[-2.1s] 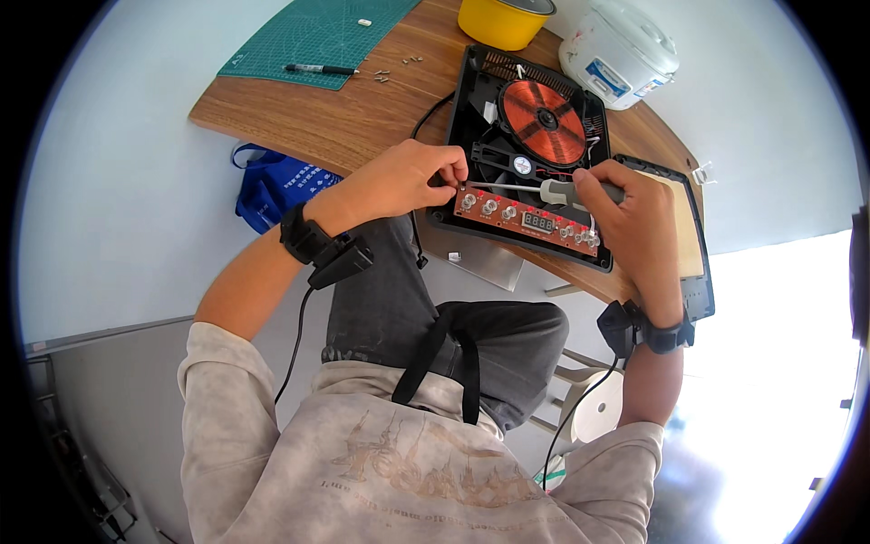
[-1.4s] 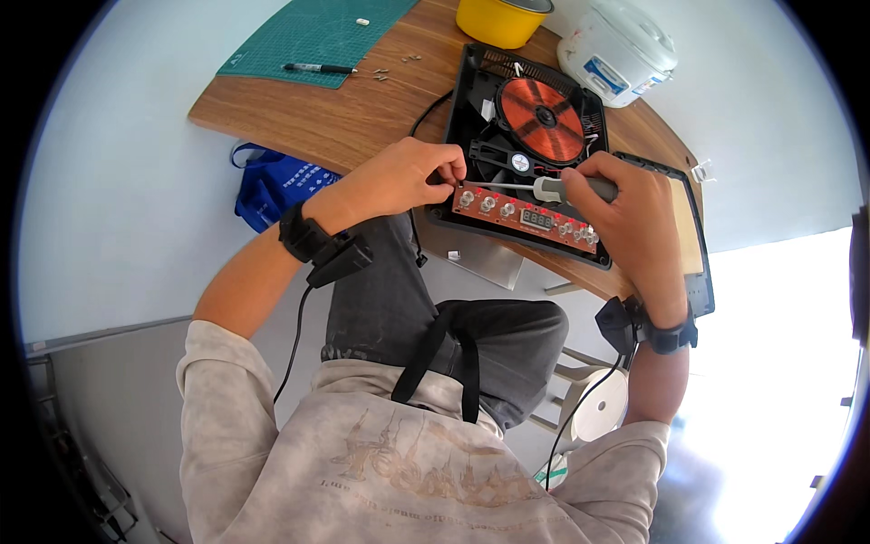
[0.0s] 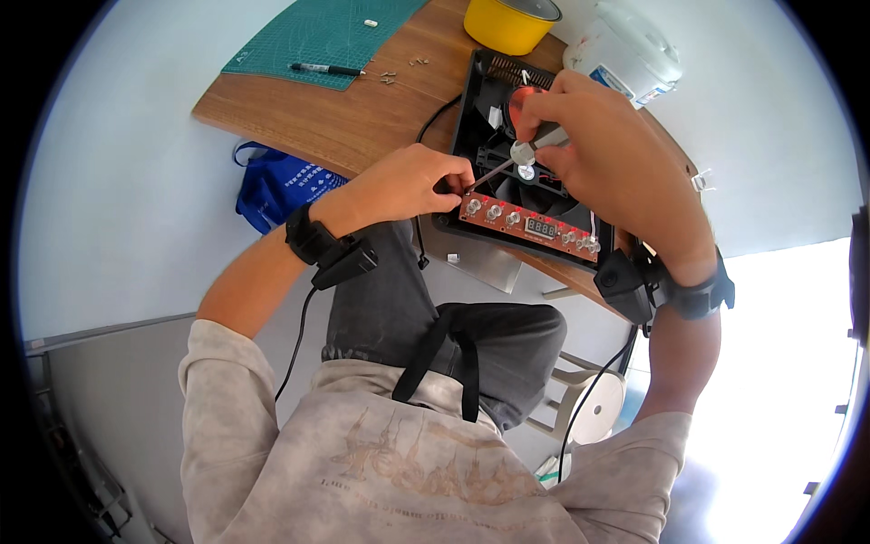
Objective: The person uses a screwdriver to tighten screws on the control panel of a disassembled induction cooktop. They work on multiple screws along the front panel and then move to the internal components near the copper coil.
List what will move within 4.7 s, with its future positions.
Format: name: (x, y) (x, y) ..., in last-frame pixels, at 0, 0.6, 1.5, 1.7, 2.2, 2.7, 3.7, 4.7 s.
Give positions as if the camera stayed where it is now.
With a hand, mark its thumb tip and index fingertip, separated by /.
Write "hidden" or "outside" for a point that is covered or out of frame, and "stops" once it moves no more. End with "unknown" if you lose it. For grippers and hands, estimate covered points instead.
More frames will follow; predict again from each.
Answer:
gray and white screwdriver: (525, 152) (554, 171) (546, 172) (547, 170) (534, 154) (531, 150) (520, 146) (554, 168)
right hand: (551, 147)/(538, 131) (576, 174)/(573, 153) (562, 156)/(580, 157) (562, 154)/(578, 155) (545, 130)/(562, 108) (532, 117)/(562, 115) (520, 121)/(547, 95) (570, 154)/(598, 146)

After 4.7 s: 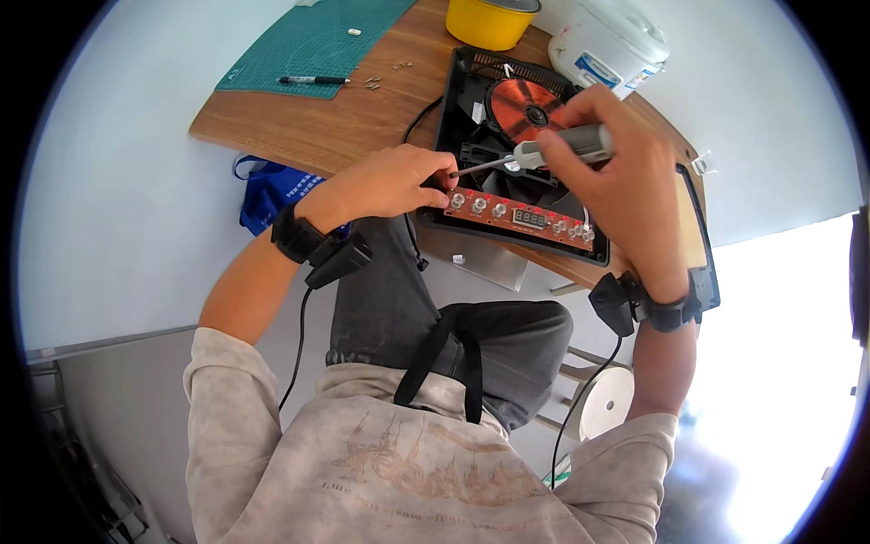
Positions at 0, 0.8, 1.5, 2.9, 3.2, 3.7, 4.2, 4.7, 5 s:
gray and white screwdriver: (530, 154) (577, 190) (557, 178) (527, 161) (506, 142) (490, 136) (485, 128) (485, 133) (480, 137)
right hand: (545, 138)/(575, 127) (596, 172)/(620, 168) (577, 172)/(601, 158) (557, 166)/(567, 130) (542, 145)/(539, 105) (484, 119)/(514, 89) (482, 135)/(494, 70) (470, 124)/(492, 79) (474, 147)/(470, 82)

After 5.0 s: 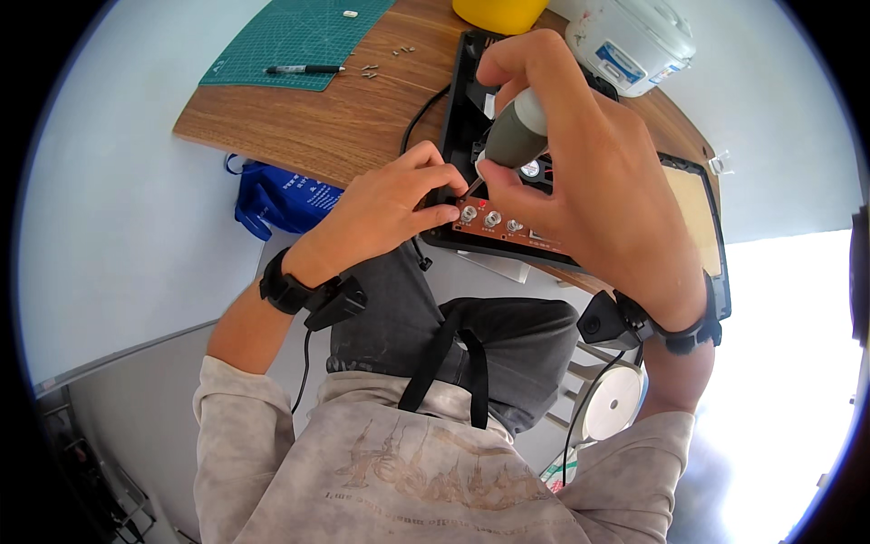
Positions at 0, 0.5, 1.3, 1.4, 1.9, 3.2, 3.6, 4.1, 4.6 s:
gray and white screwdriver: (499, 154) (516, 166) (543, 173) (542, 172) (530, 168) (601, 167) (639, 238) (633, 254) (629, 260)
left hand: (454, 213)/(454, 192) (454, 215)/(454, 194) (452, 213)/(453, 192) (452, 213)/(453, 192) (453, 213)/(453, 192) (454, 195)/(448, 189) (447, 194)/(439, 182) (445, 195)/(437, 185) (459, 193)/(436, 177)
right hand: (490, 162)/(489, 84) (528, 162)/(542, 117) (561, 173)/(588, 135) (562, 174)/(586, 134) (537, 161)/(571, 126) (625, 178)/(649, 151) (655, 247)/(680, 229) (647, 265)/(669, 249) (643, 267)/(665, 254)

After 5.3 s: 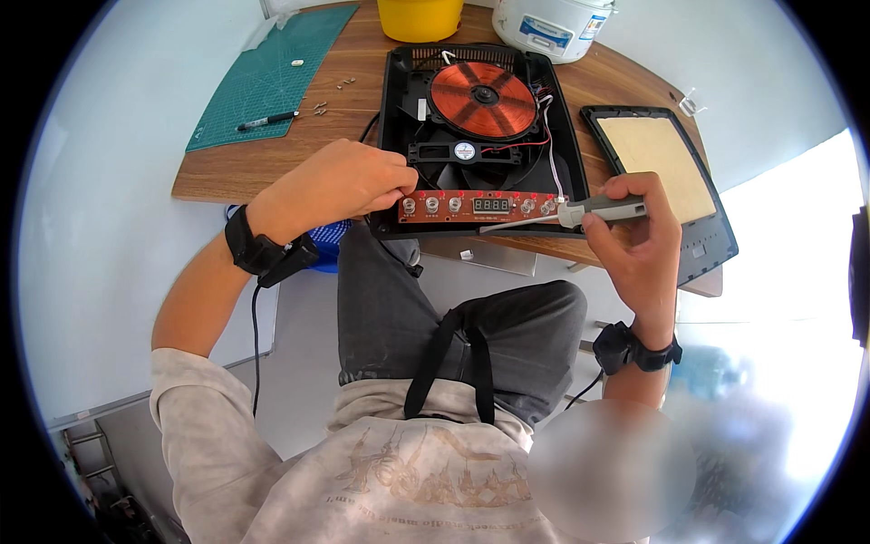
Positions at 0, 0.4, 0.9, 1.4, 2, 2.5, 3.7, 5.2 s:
gray and white screwdriver: (571, 214) (570, 215) (569, 215) (575, 216) (639, 216) (612, 243) (592, 233) (589, 243)
small metal screw: hidden hidden hidden (309, 138) (289, 146) hidden (314, 143) (314, 143)
left hand: (397, 196)/(397, 189) (397, 194)/(392, 186) (396, 190)/(387, 185) (318, 144)/(310, 141) (302, 148)/(297, 148) (300, 150)/(296, 147) (434, 219)/(450, 193) (431, 221)/(443, 192)
right hand: (590, 216)/(609, 196) (588, 217)/(609, 199) (587, 217)/(608, 198) (592, 219)/(620, 191) (658, 227)/(640, 227) (631, 252)/(617, 244) (577, 238)/(572, 217) (570, 247)/(568, 214)

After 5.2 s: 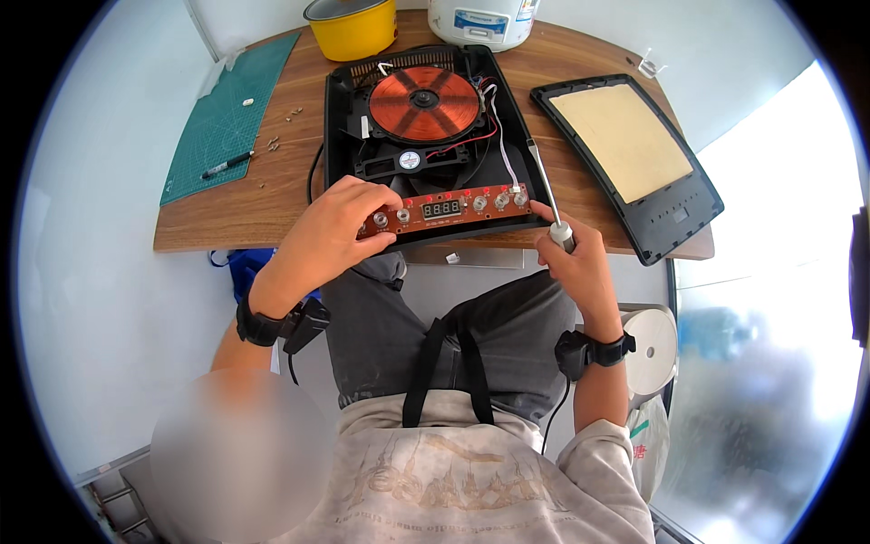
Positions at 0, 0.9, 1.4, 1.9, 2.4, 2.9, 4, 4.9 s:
gray and white screwdriver: (559, 230) (559, 226) (587, 209) (568, 198) (574, 207) (575, 135) (483, 23) (476, 26)
left hand: (388, 238)/(393, 207) (389, 239)/(395, 209) (350, 198)/(347, 161) (335, 190)/(324, 155) (343, 194)/(330, 162) (341, 109)/(343, 105) (411, 90)/(418, 84) (412, 95)/(417, 93)
right hand: (538, 237)/(532, 203) (537, 230)/(532, 206) (560, 210)/(560, 195) (547, 201)/(551, 209) (554, 210)/(560, 215) (563, 142)/(579, 133) (486, 3)/(506, 5) (475, 7)/(500, 13)

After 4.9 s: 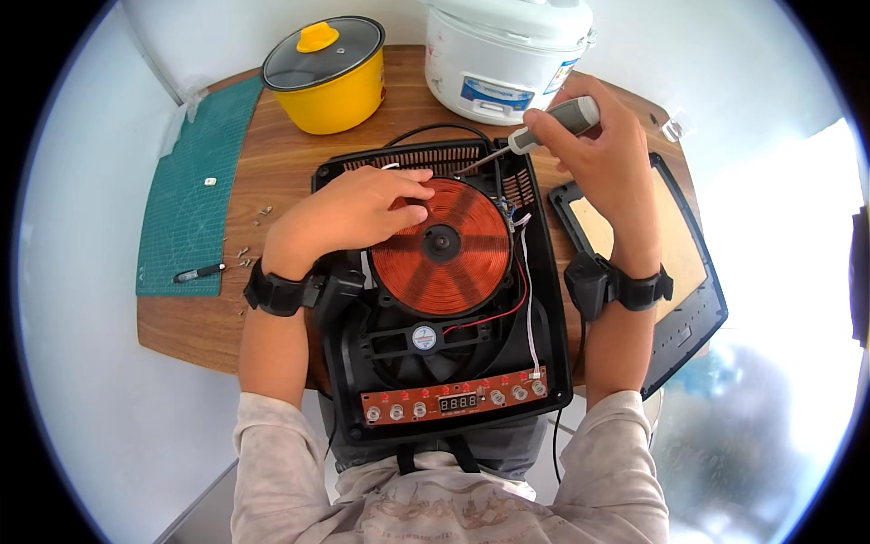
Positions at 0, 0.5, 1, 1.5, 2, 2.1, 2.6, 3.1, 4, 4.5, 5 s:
gray and white screwdriver: (522, 140) (521, 147) (499, 134) (508, 133) (497, 144) (500, 143) (505, 146) (551, 169) (553, 186) (541, 180) (535, 174)
left hand: (420, 215)/(425, 198) (407, 224)/(431, 185) (411, 203)/(403, 168) (411, 211)/(429, 171) (409, 209)/(436, 169) (408, 208)/(435, 168) (411, 208)/(437, 167) (408, 209)/(433, 167) (407, 203)/(435, 167) stops
right hand: (528, 114)/(557, 118) (530, 120)/(565, 122) (500, 109)/(527, 88) (488, 90)/(554, 110) (492, 107)/(531, 107) (498, 109)/(535, 104) (510, 125)/(529, 100) (576, 178)/(581, 160) (574, 191)/(584, 178) (558, 180)/(573, 169) (541, 167)/(566, 164)

